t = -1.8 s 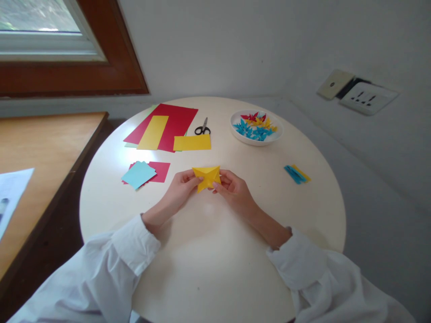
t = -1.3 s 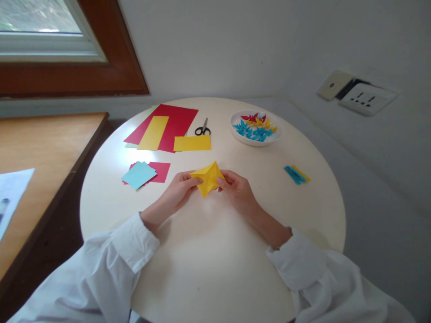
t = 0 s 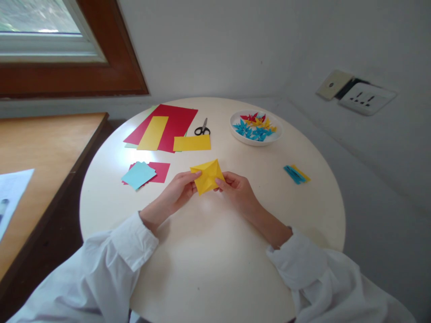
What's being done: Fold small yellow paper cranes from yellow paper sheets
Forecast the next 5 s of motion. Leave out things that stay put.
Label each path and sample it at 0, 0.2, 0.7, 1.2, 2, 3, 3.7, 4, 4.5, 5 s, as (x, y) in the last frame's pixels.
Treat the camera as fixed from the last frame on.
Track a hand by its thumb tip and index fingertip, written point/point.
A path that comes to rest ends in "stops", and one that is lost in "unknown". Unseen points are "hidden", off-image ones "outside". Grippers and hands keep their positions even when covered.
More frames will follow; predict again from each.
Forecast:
folded yellow origami paper: (208, 177) (208, 177) (208, 177) (208, 174) (208, 176) (209, 183) (211, 186) (211, 187) stops
left hand: (204, 173)/(210, 175) (203, 173)/(210, 174) (202, 172)/(208, 175) (202, 171)/(208, 173) (200, 167)/(202, 171) (207, 179)/(204, 172) (210, 180)/(206, 181) (210, 181)/(207, 182) (213, 184)/(209, 181) (214, 185)/(209, 187)

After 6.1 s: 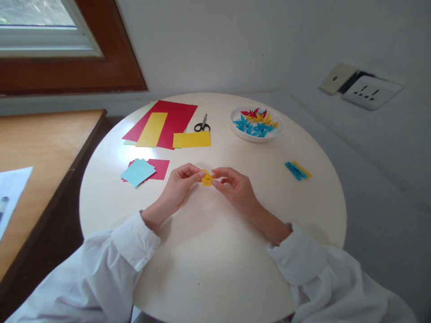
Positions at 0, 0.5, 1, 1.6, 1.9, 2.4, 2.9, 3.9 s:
left hand: (207, 173)/(203, 177) (208, 175)/(205, 179) (210, 175)/(204, 176) (213, 180)/(206, 175) (211, 179)/(205, 175) (208, 179)/(207, 176) (211, 178)/(210, 175) (211, 178)/(211, 171)
right hand: (212, 181)/(211, 175) (211, 181)/(209, 179) (210, 183)/(209, 183) (212, 180)/(212, 180) (212, 180)/(211, 180) (211, 181)/(211, 180) (212, 181)/(211, 180) (211, 180)/(214, 176)

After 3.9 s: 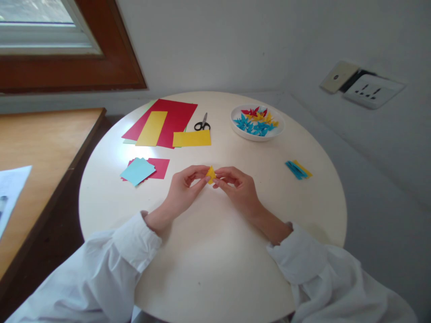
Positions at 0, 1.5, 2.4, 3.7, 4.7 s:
folded yellow origami paper: (211, 175) (209, 181) (207, 183) (210, 171) (210, 160)
left hand: (212, 178)/(211, 171) (211, 178)/(211, 179) (209, 174)/(207, 178) (211, 168)/(210, 170) (209, 158)/(208, 155)
right hand: (212, 180)/(214, 176) (212, 182)/(212, 179) (210, 186)/(211, 191) (211, 170)/(213, 159) (213, 163)/(214, 156)

